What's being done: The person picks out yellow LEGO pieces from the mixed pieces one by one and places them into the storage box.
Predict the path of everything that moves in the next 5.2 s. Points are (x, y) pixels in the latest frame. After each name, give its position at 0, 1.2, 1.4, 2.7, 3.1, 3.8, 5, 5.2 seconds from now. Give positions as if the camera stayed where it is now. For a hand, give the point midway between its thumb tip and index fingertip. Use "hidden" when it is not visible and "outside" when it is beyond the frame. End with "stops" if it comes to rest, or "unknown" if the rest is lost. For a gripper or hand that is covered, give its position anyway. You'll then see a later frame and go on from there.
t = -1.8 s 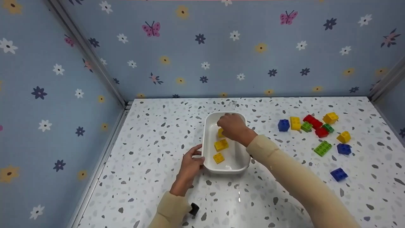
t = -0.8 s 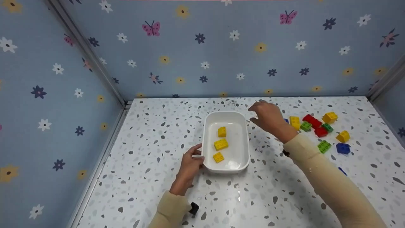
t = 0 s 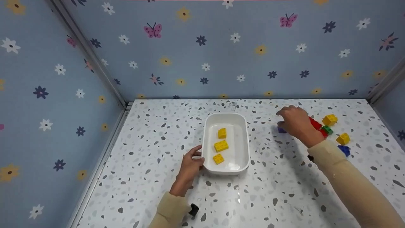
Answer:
long yellow LEGO brick: hidden (295, 125) (294, 124) (294, 125) (294, 125) (294, 120) (277, 114) (272, 114)
right hand: (273, 117) (291, 122) (291, 122) (289, 122) (289, 122) (289, 118) (271, 112) (266, 112)

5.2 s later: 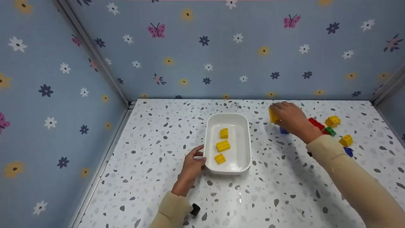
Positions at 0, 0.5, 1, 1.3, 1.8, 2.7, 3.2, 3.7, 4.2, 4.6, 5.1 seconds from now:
long yellow LEGO brick: (274, 115) (262, 117) (251, 119) (245, 122) (238, 127) (235, 133) stops
right hand: (268, 113) (255, 116) (246, 118) (240, 120) (232, 125) (231, 130) (229, 131) (230, 133) (229, 131) (231, 128) (242, 120)

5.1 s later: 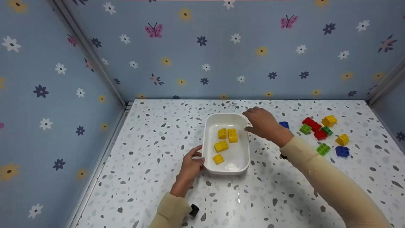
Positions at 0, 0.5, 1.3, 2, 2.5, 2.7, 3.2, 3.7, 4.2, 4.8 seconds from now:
yellow LEGO brick: (329, 120) (329, 120) (329, 120) (329, 120) (327, 120) (326, 120) (327, 120) (327, 121) (325, 117) (308, 112)
right hand: (240, 120) (261, 115) (303, 115) (320, 115) (325, 118) (325, 119) (327, 119) (328, 118) (323, 113) (305, 108)

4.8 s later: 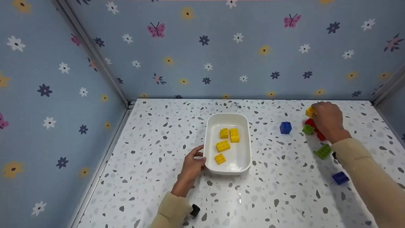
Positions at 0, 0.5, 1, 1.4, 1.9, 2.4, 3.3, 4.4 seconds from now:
yellow LEGO brick: (311, 112) (293, 111) (281, 113) (269, 116) (258, 119) (246, 127) (236, 138) (236, 146)
right hand: (308, 109) (290, 108) (276, 111) (265, 113) (253, 118) (241, 124) (231, 136) (231, 143)

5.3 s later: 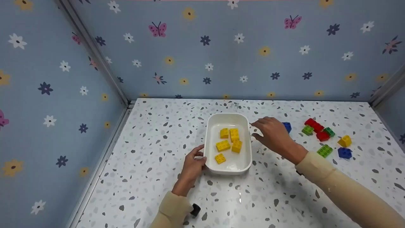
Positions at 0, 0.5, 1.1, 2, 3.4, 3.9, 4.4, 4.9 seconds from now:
right hand: (247, 128) (267, 125) (284, 124) (309, 128) (333, 134) (341, 136) stops

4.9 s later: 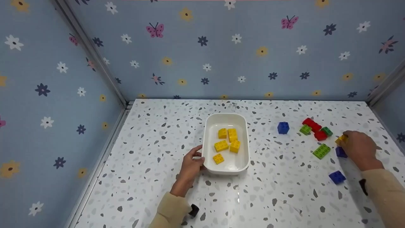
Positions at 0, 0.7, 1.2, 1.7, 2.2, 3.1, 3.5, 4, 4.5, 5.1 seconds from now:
small yellow LEGO brick: (341, 140) (339, 134) (330, 131) (321, 129) (311, 129) (293, 131) (285, 131) (277, 130) (268, 130) (256, 134)
right hand: (339, 136) (335, 130) (325, 127) (316, 126) (306, 127) (288, 128) (280, 129) (270, 129) (261, 129) (249, 133)

